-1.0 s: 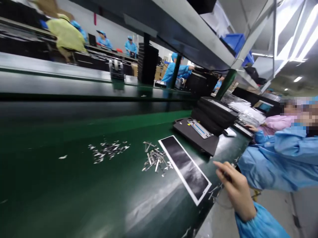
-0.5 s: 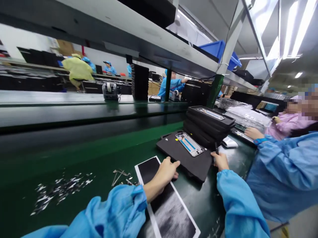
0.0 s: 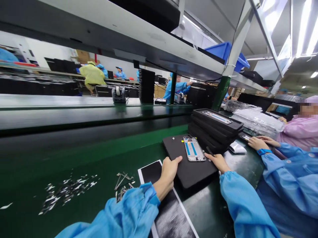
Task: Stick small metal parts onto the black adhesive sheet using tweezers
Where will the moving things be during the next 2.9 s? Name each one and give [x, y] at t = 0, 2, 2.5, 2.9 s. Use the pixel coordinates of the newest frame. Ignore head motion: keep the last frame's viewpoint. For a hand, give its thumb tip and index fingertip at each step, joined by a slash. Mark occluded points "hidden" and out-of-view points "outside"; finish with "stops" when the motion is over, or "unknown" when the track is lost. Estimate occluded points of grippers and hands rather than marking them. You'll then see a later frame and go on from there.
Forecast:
black foam tray with phone frame: [191, 161] outside stops
black tweezers: [211, 153] [135, 219] [162, 232] [165, 223]
right hand: [206, 152]/[207, 153] [126, 224]/[135, 237] [145, 234]/outside [140, 232]/outside

